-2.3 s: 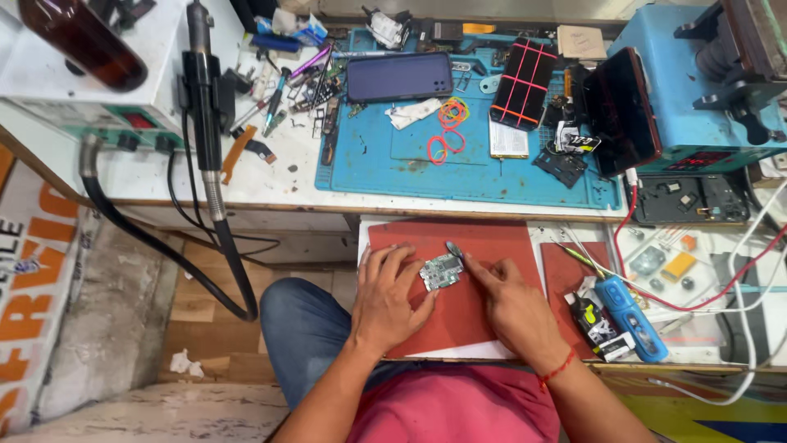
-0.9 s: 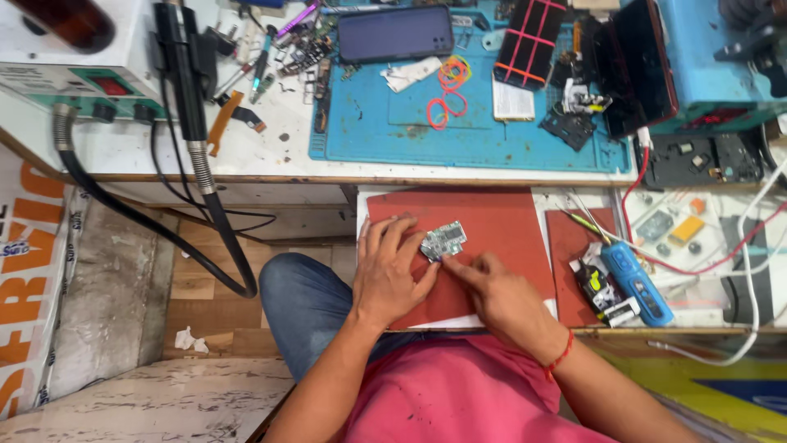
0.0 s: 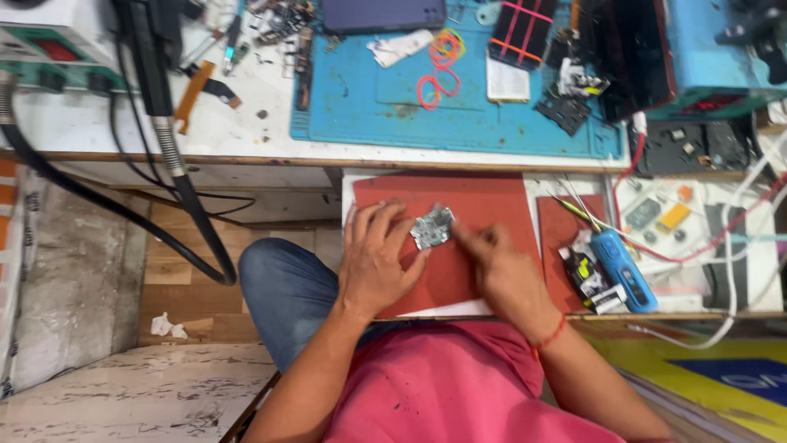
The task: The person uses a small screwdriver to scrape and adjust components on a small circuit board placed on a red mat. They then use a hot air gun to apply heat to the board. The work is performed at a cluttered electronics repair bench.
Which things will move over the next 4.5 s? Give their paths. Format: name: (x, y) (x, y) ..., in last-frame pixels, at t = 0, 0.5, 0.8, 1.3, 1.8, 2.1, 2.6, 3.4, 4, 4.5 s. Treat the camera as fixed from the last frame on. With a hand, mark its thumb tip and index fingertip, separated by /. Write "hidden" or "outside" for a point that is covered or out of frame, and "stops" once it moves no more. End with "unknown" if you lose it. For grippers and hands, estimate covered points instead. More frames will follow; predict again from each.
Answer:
purple and teal toothbrush: (448, 220) (442, 227) (433, 240) (440, 234) (441, 232) (450, 212) (450, 219) (451, 215) (434, 235) (428, 226)
right hand: (486, 259)/(457, 224) (482, 260)/(449, 226) (467, 265)/(437, 236) (478, 264)/(448, 232) (480, 264)/(449, 231) (487, 255)/(462, 224) (486, 264)/(459, 230) (484, 258)/(459, 223) (467, 272)/(437, 239) (464, 267)/(438, 237)

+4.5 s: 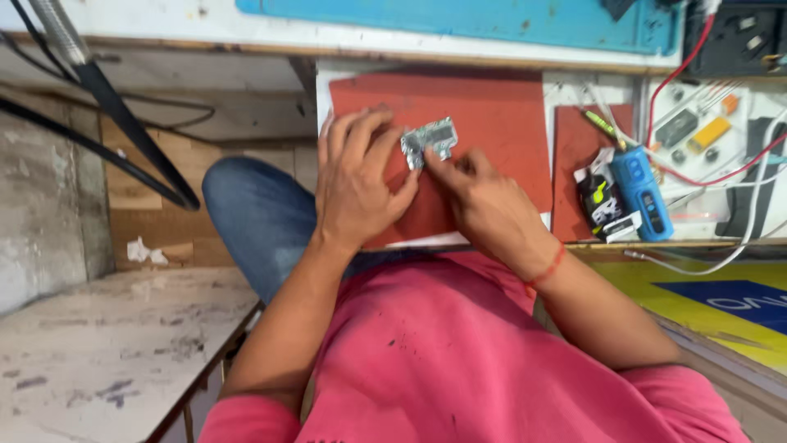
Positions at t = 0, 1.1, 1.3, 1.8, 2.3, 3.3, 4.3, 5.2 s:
small green circuit board: (429, 141) (424, 134) (420, 139) (418, 140) (413, 145) (427, 129) (429, 136) (430, 136)
purple and teal toothbrush: (423, 149) (403, 175) (433, 162) (416, 185) (396, 189) (383, 163) (408, 177) (397, 167)
left hand: (415, 179)/(399, 135) (412, 160)/(420, 142) (439, 171)/(445, 155) (410, 200)/(425, 182) (400, 197)/(399, 170) (371, 191)/(374, 168) (378, 193)/(389, 168) (381, 193)/(391, 166)
right hand: (461, 200)/(433, 162) (426, 153)/(432, 110) (433, 146)/(429, 126) (448, 122)/(427, 115) (435, 144)/(425, 130) (442, 155)/(443, 115) (447, 156)/(449, 116) (461, 147)/(456, 119)

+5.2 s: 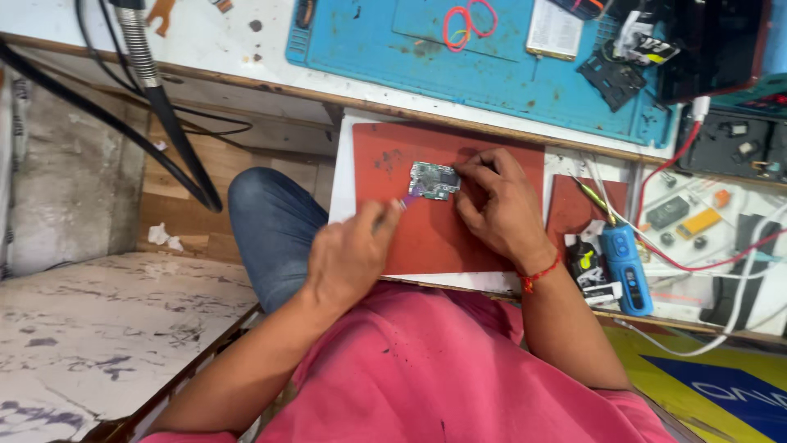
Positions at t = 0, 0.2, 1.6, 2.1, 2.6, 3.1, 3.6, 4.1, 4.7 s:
purple and teal toothbrush: (401, 206) (409, 218) (391, 199) (424, 232) (480, 188) (458, 174) (445, 187) (433, 203) (450, 167)
left hand: (385, 227)/(396, 205) (387, 235)/(400, 212) (377, 231)/(388, 204) (406, 231)/(412, 233) (424, 203)/(419, 158) (429, 212)/(411, 172) (424, 216)/(405, 180) (423, 215)/(409, 178) (416, 210)/(405, 176)
right hand: (462, 193)/(459, 168) (462, 194)/(459, 168) (458, 195)/(456, 166) (423, 242)/(407, 223) (485, 223)/(484, 180) (485, 227)/(468, 182) (476, 240)/(450, 196) (469, 246)/(441, 201) (474, 220)/(455, 179)

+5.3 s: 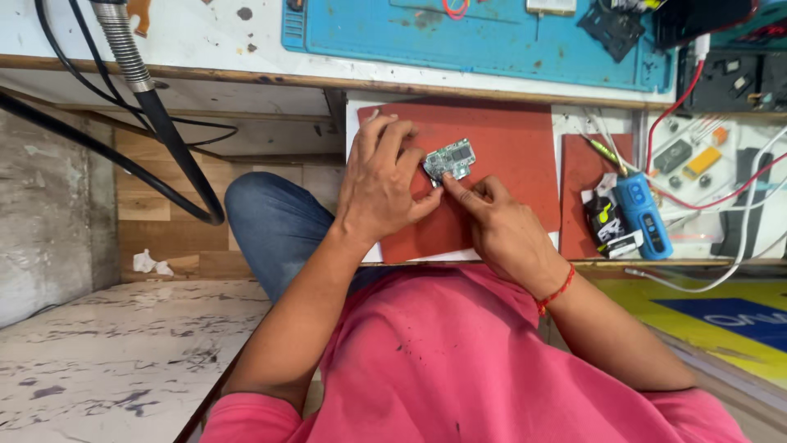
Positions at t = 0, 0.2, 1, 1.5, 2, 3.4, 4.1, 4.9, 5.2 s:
purple and teal toothbrush: (440, 174) (445, 165) (452, 148) (466, 141) (468, 138) (450, 167) (460, 160) (445, 175) (459, 172)
left hand: (435, 190)/(415, 157) (436, 188)/(416, 157) (438, 188)/(418, 154) (440, 189)/(419, 155) (445, 187)/(423, 153) (441, 187)/(428, 141) (434, 195)/(421, 163) (436, 193)/(419, 155) (441, 192)/(423, 145)
right hand: (481, 210)/(444, 171) (482, 206)/(450, 170) (487, 195)/(459, 158) (495, 193)/(475, 155) (494, 184)/(474, 147) (484, 223)/(459, 170) (495, 208)/(467, 173) (482, 212)/(452, 175) (495, 206)/(462, 163)

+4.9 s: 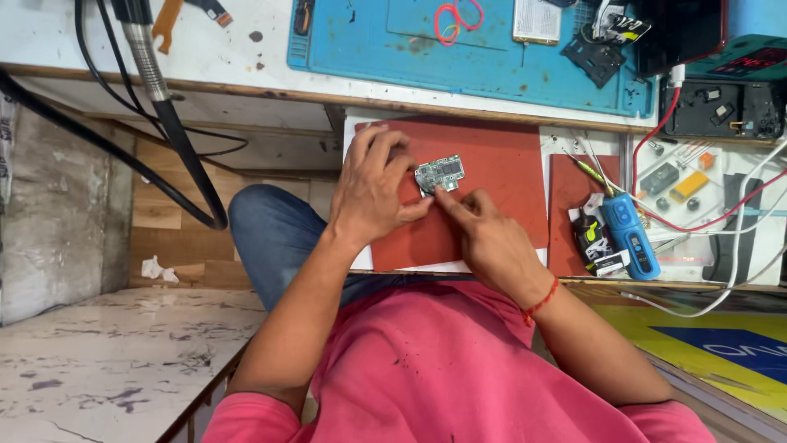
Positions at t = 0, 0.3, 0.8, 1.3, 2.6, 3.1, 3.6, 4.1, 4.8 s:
purple and teal toothbrush: (433, 185) (446, 181) (434, 162) (442, 155) (460, 151) (455, 167) (443, 186) (443, 195) (437, 180)
left hand: (424, 202)/(407, 164) (428, 199)/(411, 155) (486, 261)/(470, 214) (500, 250)/(480, 198) (433, 195)/(417, 164) (430, 197)/(416, 163) (431, 198)/(415, 163) (428, 200)/(414, 164) (424, 201)/(410, 165)
right hand: (468, 221)/(439, 185) (479, 215)/(448, 173) (455, 206)/(442, 168) (465, 191)/(455, 163) (491, 199)/(467, 159) (493, 210)/(462, 174) (483, 225)/(452, 189) (483, 232)/(453, 192) (476, 220)/(440, 184)

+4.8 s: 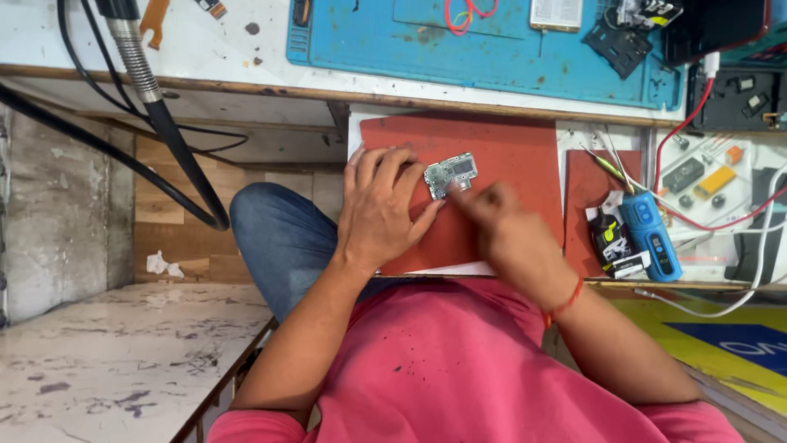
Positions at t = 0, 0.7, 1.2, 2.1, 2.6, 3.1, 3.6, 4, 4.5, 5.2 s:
small green circuit board: (450, 176) (456, 170) (450, 173) (448, 179) (438, 181) (438, 181) (438, 181) (438, 181) (438, 181) (428, 182)
purple and teal toothbrush: (448, 185) (451, 186) (458, 170) (484, 165) (508, 178) (520, 197) stops
black hot air gun with hose: (119, 12) (119, 12) (119, 12) (119, 12) outside (349, 145) (424, 232) (357, 228) (357, 212) (350, 244)
left hand: (434, 207)/(419, 169) (441, 201)/(425, 163) (436, 202)/(421, 166) (436, 209)/(416, 173) (134, 25)/(117, 31) (336, 170)/(320, 143) (423, 288)/(392, 232) (391, 211)/(393, 191) (393, 205)/(387, 181) (387, 225)/(374, 199)
right hand: (488, 227)/(451, 189) (491, 220)/(456, 189) (495, 214)/(465, 177) (519, 203)/(498, 168) (509, 213)/(519, 183) (493, 235)/(530, 202) (431, 234)/(437, 203) (474, 210)/(496, 180) (472, 194)/(473, 148) (456, 187)/(436, 156)

